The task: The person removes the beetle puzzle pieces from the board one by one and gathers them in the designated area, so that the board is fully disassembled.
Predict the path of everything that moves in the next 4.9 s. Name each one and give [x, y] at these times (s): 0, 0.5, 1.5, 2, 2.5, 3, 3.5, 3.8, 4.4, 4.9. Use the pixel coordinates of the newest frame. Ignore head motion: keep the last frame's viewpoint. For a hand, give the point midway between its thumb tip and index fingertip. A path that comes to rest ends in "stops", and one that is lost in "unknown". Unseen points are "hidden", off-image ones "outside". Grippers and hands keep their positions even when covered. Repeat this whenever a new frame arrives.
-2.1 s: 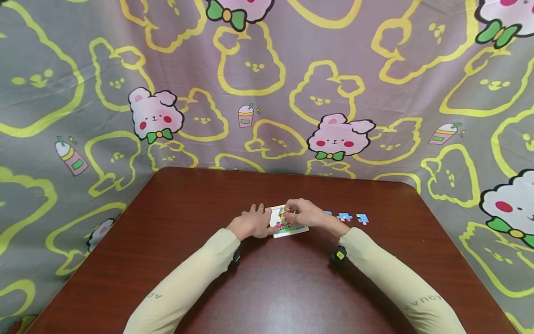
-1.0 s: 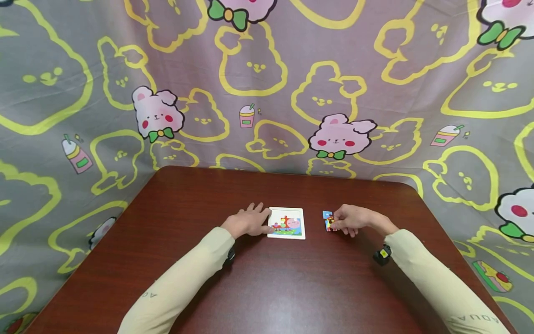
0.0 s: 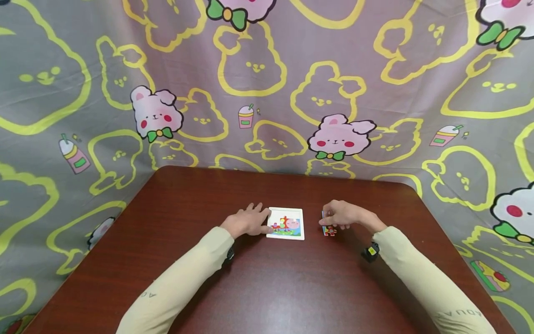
yellow puzzle piece with red stripe: [285, 222] [285, 222] [284, 223] [285, 222] [284, 222] [285, 221] [299, 217] [314, 216] [337, 230] [345, 233]
right hand: [324, 225] [305, 217] [284, 225] [285, 225] [286, 224] [287, 218] [303, 216] [317, 215] [338, 227] [345, 229]

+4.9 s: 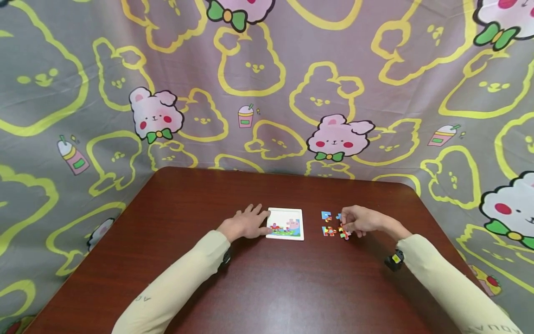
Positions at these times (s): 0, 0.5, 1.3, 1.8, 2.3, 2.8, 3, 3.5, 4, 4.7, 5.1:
right hand: [345, 228] [347, 228] [320, 217] [305, 218] [297, 225] [296, 227] [296, 226] [297, 225] [296, 223] [294, 225] [304, 221]

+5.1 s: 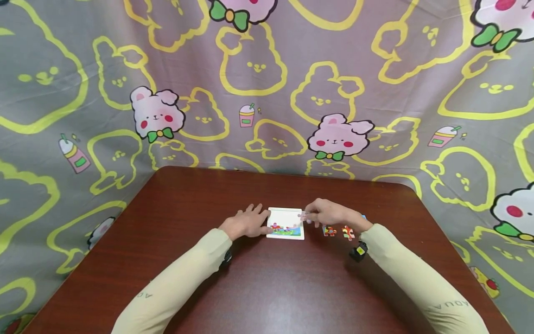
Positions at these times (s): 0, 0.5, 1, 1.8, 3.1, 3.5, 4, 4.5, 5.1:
pink puzzle piece: [302, 217] [324, 220] [342, 223] [364, 229] [367, 234] stops
right hand: [305, 220] [327, 222] [345, 224] [365, 229] [335, 226] [315, 224] [296, 225] [281, 228] [278, 232]

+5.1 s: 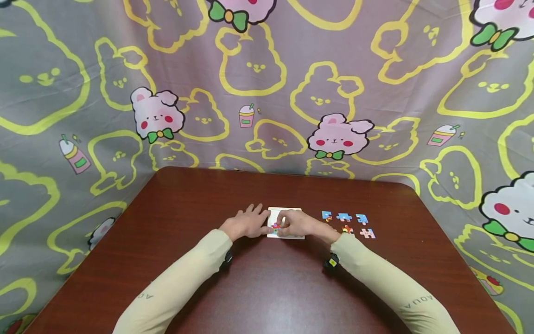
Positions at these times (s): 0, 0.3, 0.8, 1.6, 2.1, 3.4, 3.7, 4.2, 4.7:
red, green and blue corner puzzle piece: [275, 228] [275, 228] [278, 227] [303, 227] [316, 234] [331, 249] stops
right hand: [278, 232] [279, 232] [281, 231] [307, 229] [321, 237] [333, 247] [324, 240] [308, 234] [296, 231]

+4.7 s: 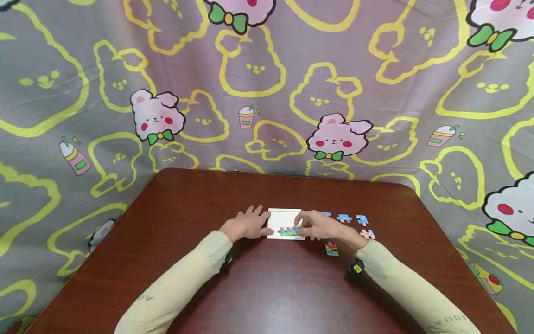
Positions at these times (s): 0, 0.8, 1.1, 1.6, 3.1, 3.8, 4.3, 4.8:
green and purple edge puzzle piece: [285, 232] [284, 232] [284, 231] [285, 230] [302, 226] [328, 233] [340, 242] [350, 246]
right hand: [296, 231] [286, 231] [287, 232] [288, 231] [307, 229] [334, 237] [345, 241] [356, 246]

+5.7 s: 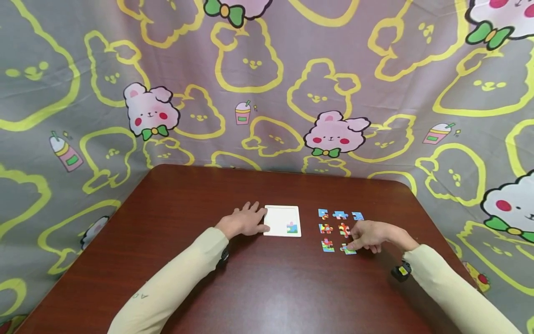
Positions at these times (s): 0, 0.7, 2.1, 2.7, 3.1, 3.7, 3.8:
blue and green corner puzzle piece: [292, 228] [292, 228] [293, 227] [293, 227] [296, 225] [319, 222] [323, 222]
right hand: [355, 248] [321, 232] [293, 230] [295, 225] [300, 222] [322, 221] [326, 221]

